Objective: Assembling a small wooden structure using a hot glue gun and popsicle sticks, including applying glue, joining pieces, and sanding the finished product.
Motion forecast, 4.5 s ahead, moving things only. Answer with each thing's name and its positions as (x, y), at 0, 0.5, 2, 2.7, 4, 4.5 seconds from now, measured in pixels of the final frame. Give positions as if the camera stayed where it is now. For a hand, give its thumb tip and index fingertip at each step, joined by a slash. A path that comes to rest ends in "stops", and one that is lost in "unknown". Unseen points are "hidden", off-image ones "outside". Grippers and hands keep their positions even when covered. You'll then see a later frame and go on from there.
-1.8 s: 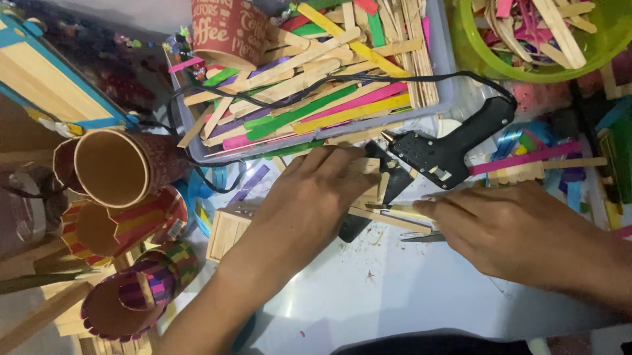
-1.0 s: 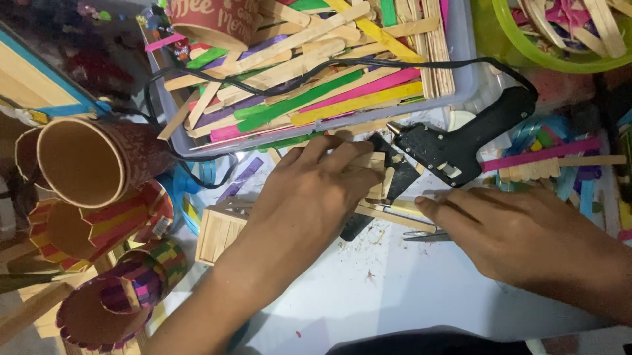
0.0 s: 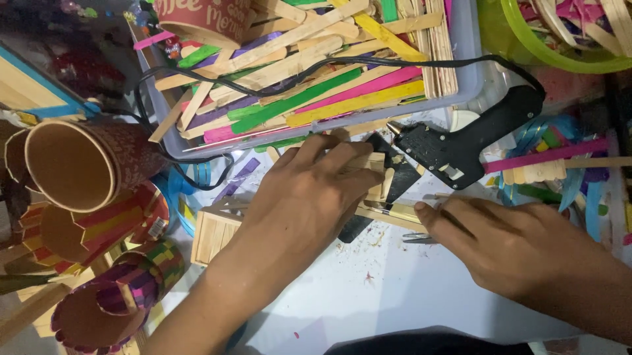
left hand: (357, 186)/(378, 181) (359, 189)/(377, 180) (339, 188)/(381, 166) stops
right hand: (466, 230)/(426, 209) (459, 239)/(422, 207) (470, 229)/(426, 206) (482, 230)/(431, 203) (473, 224)/(422, 204) (480, 231)/(427, 205)

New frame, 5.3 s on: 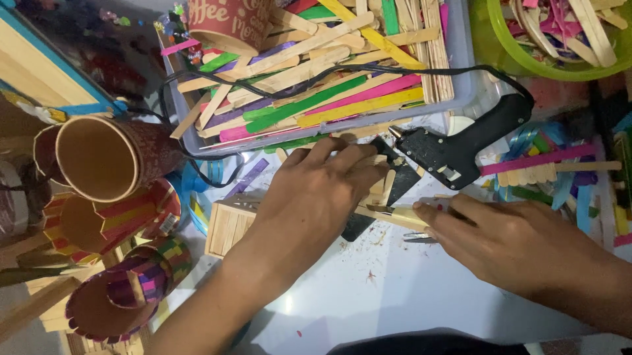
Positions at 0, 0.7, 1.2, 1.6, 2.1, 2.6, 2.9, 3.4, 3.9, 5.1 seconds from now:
yellow craft knife: (413, 216) (427, 215) (427, 214) (428, 213) (432, 212) (434, 219) (429, 214) stops
right hand: (443, 233)/(422, 206) (466, 229)/(402, 211) (459, 238)/(402, 208) (467, 229)/(401, 206) (462, 232)/(408, 208) (473, 243)/(413, 212) (459, 231)/(403, 208) (462, 230)/(403, 207) (468, 226)/(405, 206) (464, 234)/(409, 206)

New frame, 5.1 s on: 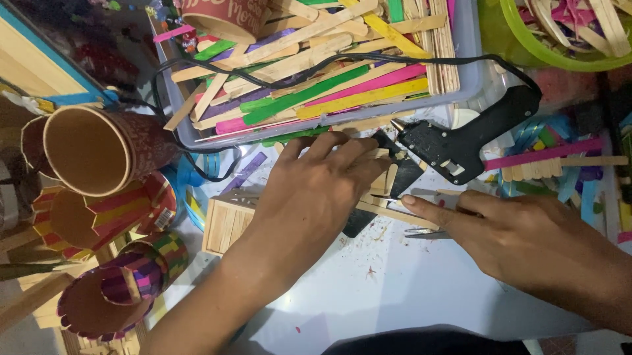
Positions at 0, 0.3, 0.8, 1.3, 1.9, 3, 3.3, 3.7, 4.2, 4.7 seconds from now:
yellow craft knife: (434, 207) (439, 208) (432, 209) (430, 208) (431, 208) (454, 225) (564, 246) stops
shallow popsicle-stick box: (377, 183) (377, 183) (377, 183) (376, 184) (377, 183) (374, 187) (405, 207) (410, 213) (421, 210) (448, 228)
left hand: (339, 184)/(383, 159) (339, 185)/(381, 161) (340, 186)/(382, 160) (343, 183)/(382, 160) (339, 185)/(381, 160) (359, 188)/(371, 174) (426, 250)/(409, 133) (448, 277)/(406, 165) (460, 273)/(418, 155) (472, 291)/(474, 179)
right hand: (466, 230)/(410, 202) (478, 228)/(415, 202) (466, 228)/(411, 203) (468, 226)/(407, 201) (470, 227)/(412, 202) (469, 246)/(471, 217) (449, 278)/(446, 210) (454, 245)/(459, 226) (464, 238)/(462, 222) (465, 246)/(456, 222)

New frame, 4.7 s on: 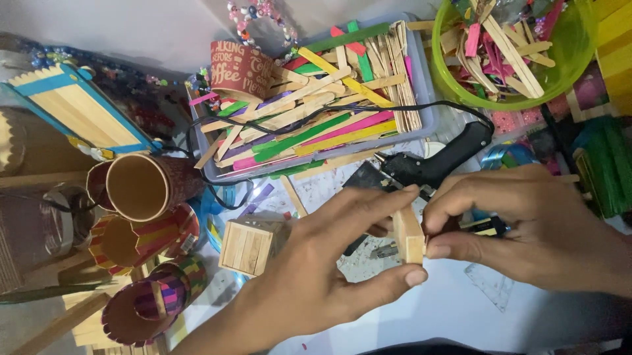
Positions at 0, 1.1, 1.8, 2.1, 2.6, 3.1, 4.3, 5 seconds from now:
shallow popsicle-stick box: (409, 233) (402, 243) (412, 245) (401, 233) (345, 212) (350, 212) hidden hidden
black sandpaper with green back: (367, 185) (367, 185) (367, 185) (367, 185) (367, 185) (361, 231) (398, 280) (384, 224)
left hand: (418, 274)/(413, 191) (402, 247)/(412, 222) (395, 259)/(409, 233) (393, 253)/(393, 219) (341, 228)/(342, 192) (341, 234)/(342, 202) (385, 205)/(395, 181) (373, 252)/(387, 246)
right hand: (431, 250)/(424, 231) (429, 260)/(417, 237) (455, 235)/(446, 215) (447, 256)/(429, 198) (422, 224)/(394, 212) (384, 227)/(406, 227) (460, 269)/(412, 248) (422, 216)/(423, 217)

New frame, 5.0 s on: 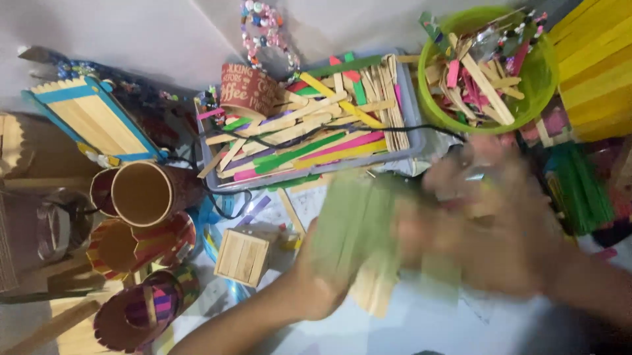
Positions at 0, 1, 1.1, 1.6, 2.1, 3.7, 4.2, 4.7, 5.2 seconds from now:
shallow popsicle-stick box: hidden (383, 260) (380, 256) (387, 271) (392, 272) (387, 268) (383, 263) (366, 245) (365, 259)
black sandpaper with green back: (375, 235) (410, 196) (417, 200) (413, 213) (470, 147) (484, 139) (438, 185) (468, 147) (413, 199)
left hand: (365, 263)/(378, 260) (399, 330)/(397, 238) (398, 318)/(399, 208) (406, 334)/(420, 236) (400, 336)/(406, 236) (391, 331)/(395, 230) (384, 331)/(390, 219) (346, 257)/(394, 224) (341, 219)/(396, 240)
right hand: (410, 234)/(411, 235) (438, 259)/(418, 233) (471, 288)/(445, 251) (433, 275)/(414, 254) (468, 182)/(471, 150) (484, 211)/(470, 150) (456, 147)/(442, 160) (470, 165)/(452, 138) (423, 265)/(383, 241)

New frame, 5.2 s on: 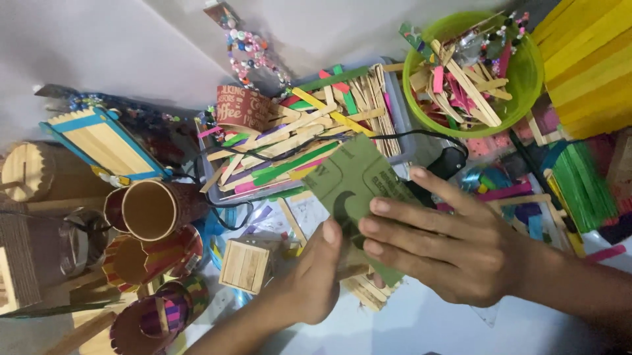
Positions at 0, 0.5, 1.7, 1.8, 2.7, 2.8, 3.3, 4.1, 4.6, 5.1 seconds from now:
shallow popsicle-stick box: (354, 261) (341, 243) (335, 254) (320, 243) (309, 236) (335, 240) (352, 252) (379, 270) (374, 278) (378, 273)
black sandpaper with green back: (365, 207) (416, 193) (371, 224) (415, 197) (396, 203) (454, 187) (371, 251) (459, 159) (379, 219) (436, 159)
left hand: (325, 224)/(387, 240) (304, 215)/(373, 234) (298, 227)/(368, 276) (273, 215)/(361, 237) (278, 244)/(348, 221) (319, 292)/(352, 214) (384, 296)/(379, 237) (391, 331)/(401, 230) (376, 313)/(372, 240) (395, 322)/(403, 233)
right hand: (410, 265)/(370, 243) (459, 223)/(433, 181) (441, 270)/(391, 249) (477, 250)/(432, 211) (470, 237)/(422, 229) (519, 202)/(467, 181) (425, 322)/(395, 303) (518, 211)/(486, 150) (425, 302)/(410, 267) (472, 172)/(450, 131)

